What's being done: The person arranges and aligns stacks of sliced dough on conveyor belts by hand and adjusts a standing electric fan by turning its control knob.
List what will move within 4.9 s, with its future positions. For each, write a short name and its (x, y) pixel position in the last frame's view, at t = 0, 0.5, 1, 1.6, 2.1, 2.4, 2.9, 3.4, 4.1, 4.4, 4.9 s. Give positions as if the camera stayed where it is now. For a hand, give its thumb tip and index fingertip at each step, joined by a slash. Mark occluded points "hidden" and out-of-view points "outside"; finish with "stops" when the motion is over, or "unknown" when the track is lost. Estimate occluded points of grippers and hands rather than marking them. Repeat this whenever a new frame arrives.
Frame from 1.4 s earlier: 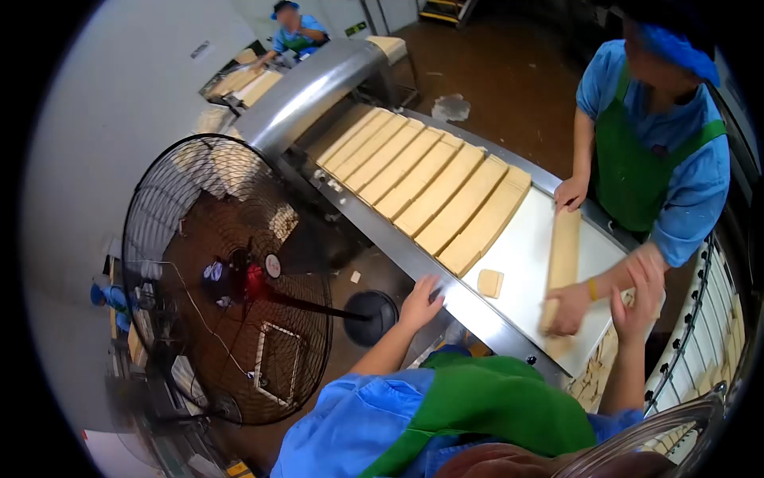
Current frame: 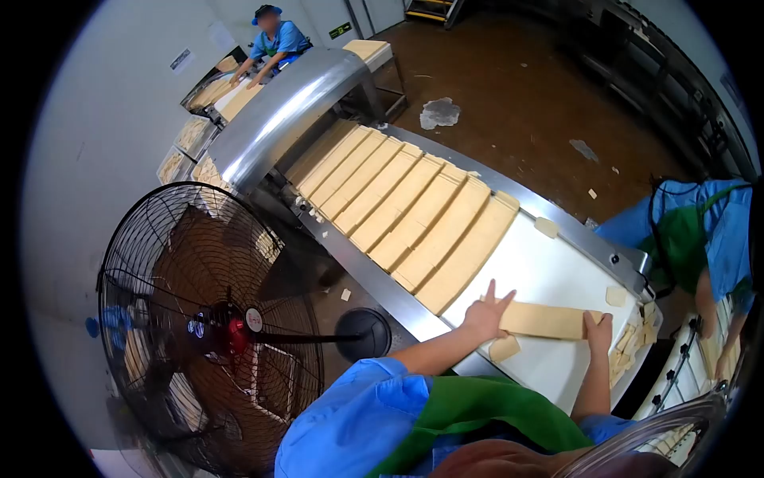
long stack of sliced dough: (546, 320) (566, 335) (655, 412) (667, 437) (672, 443) (661, 428) stops
long stack of sliced dough: (443, 233) (443, 233) (443, 233) (443, 233) (443, 233) (443, 233) (462, 243) (475, 262) (583, 345) (667, 380) (681, 412)
left hand: (503, 339)/(510, 292) (526, 338)/(536, 310) (650, 424)/(675, 409) (656, 423)/(669, 418) (609, 410)/(628, 384) (480, 342)/(477, 321) (437, 297)/(430, 273) (442, 309)/(449, 282) (542, 338)/(555, 308) (643, 379)/(661, 355) (662, 388)/(680, 372)
right hand: (586, 316)/(601, 318) (583, 357)/(603, 333) (678, 415)/(668, 422) (680, 419)/(690, 408) (654, 413)/(673, 404) (637, 382)/(655, 362) (481, 188)/(483, 164) (496, 218)/(519, 206) (596, 372)/(628, 351) (691, 392)/(687, 383) (682, 378)/(691, 366)

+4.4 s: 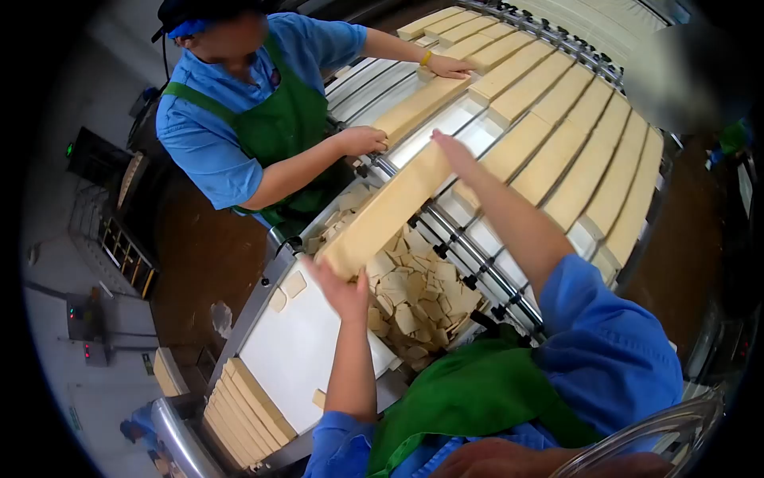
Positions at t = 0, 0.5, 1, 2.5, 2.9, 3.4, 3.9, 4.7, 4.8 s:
long stack of sliced dough: (386, 209) (465, 143) (460, 148) hidden hidden hidden hidden hidden hidden
long stack of sliced dough: (248, 407) (248, 407) (248, 407) (253, 411) (256, 409) (295, 370) (357, 374) (541, 366) (543, 367)
left hand: (361, 268)/(326, 254) (415, 197)/(399, 166) (384, 321)/(369, 301) (282, 439)/(268, 434) (286, 437)/(272, 430) (296, 411)/(273, 393) (331, 394)/(307, 379) (475, 444)/(493, 419) (486, 442)/(504, 418)
right hand: (429, 138)/(428, 138) (399, 168)/(397, 143) (406, 197)/(400, 185) (232, 394)/(223, 377) (234, 388)/(225, 371) (287, 340)/(292, 314) (391, 385)/(374, 360) (561, 310)/(587, 293) (563, 312)/(590, 291)

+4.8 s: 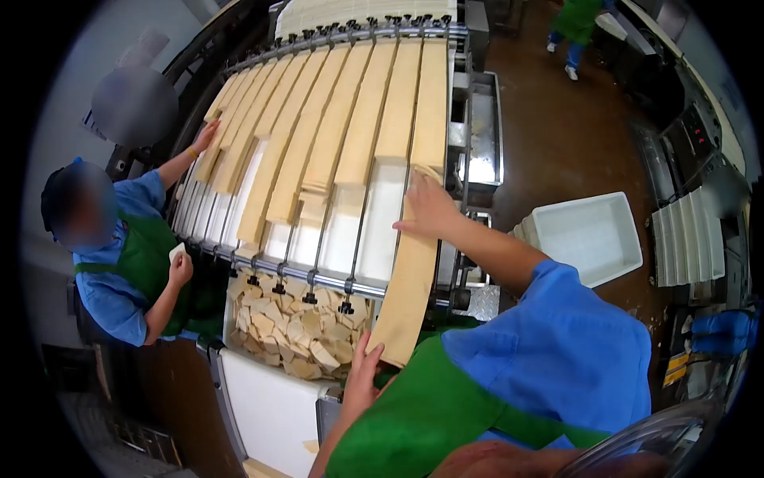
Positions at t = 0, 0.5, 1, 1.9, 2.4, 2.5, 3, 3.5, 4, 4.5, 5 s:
long stack of sliced dough: (409, 280) (407, 272) (408, 272) (401, 239) stops
left hand: (398, 377)/(382, 344) (393, 364)/(383, 328) (395, 355)/(388, 321) (397, 313)/(383, 284) (296, 382)/(279, 370) (302, 407)/(293, 396) (331, 455)/(335, 457) stops
right hand: (395, 223)/(413, 190) (397, 214)/(416, 192) (395, 199)/(408, 179) (410, 328)/(383, 284) (404, 320)/(380, 315) (406, 319)/(384, 314) (408, 312)/(387, 310) (408, 311)/(389, 311) (407, 322)/(387, 320) stops

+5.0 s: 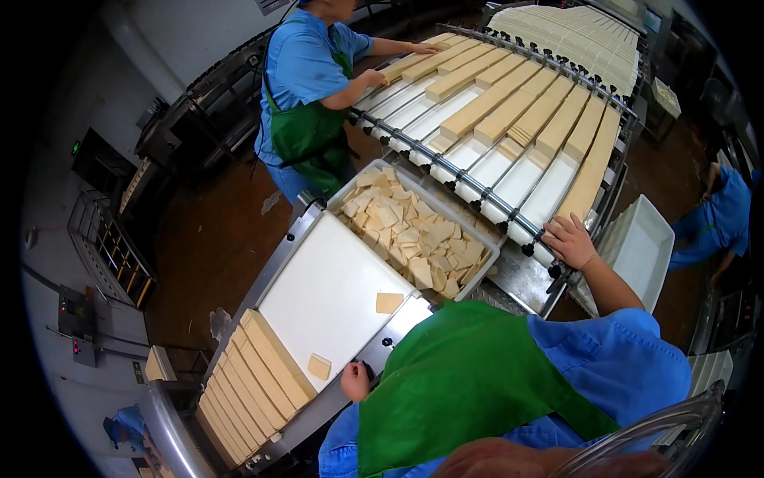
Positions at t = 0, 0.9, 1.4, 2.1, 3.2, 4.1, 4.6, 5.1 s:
long stack of sliced dough: (264, 372) (264, 372) (264, 372) (264, 372) (277, 348) (401, 271) (549, 196) (558, 172)
left hand: (359, 362)/(360, 367) (359, 363)/(360, 368) (358, 363)/(358, 368) (306, 408)/(288, 407) (301, 395)/(287, 384) (366, 309)/(342, 287) (535, 234)/(541, 209) (487, 233)/(489, 205)
right hand: (553, 248)/(545, 238) (556, 245)/(546, 238) (556, 237)/(548, 218) (327, 293)/(304, 278) (252, 325)/(253, 308) (433, 266)/(425, 225) (552, 161)/(562, 150) (542, 216)/(534, 182)

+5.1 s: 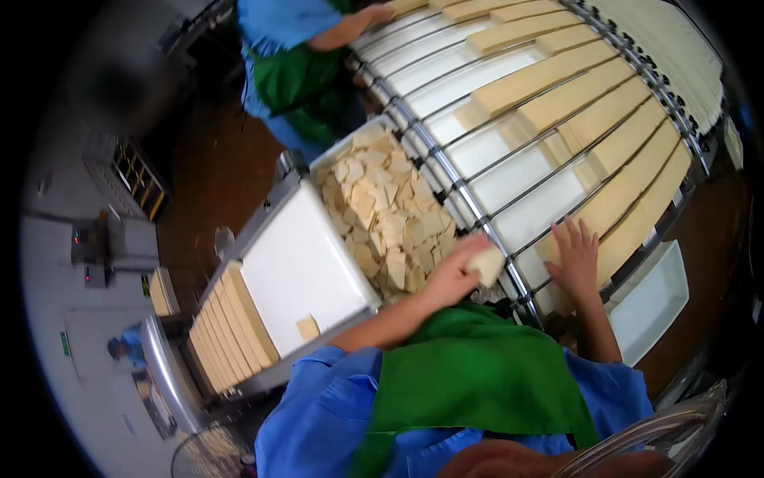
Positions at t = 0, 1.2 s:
long stack of sliced dough: (250, 314) (272, 316)
left hand: (473, 271)/(486, 243) (271, 360)/(259, 348)
right hand: (551, 265)/(559, 223) (231, 294)/(227, 276)

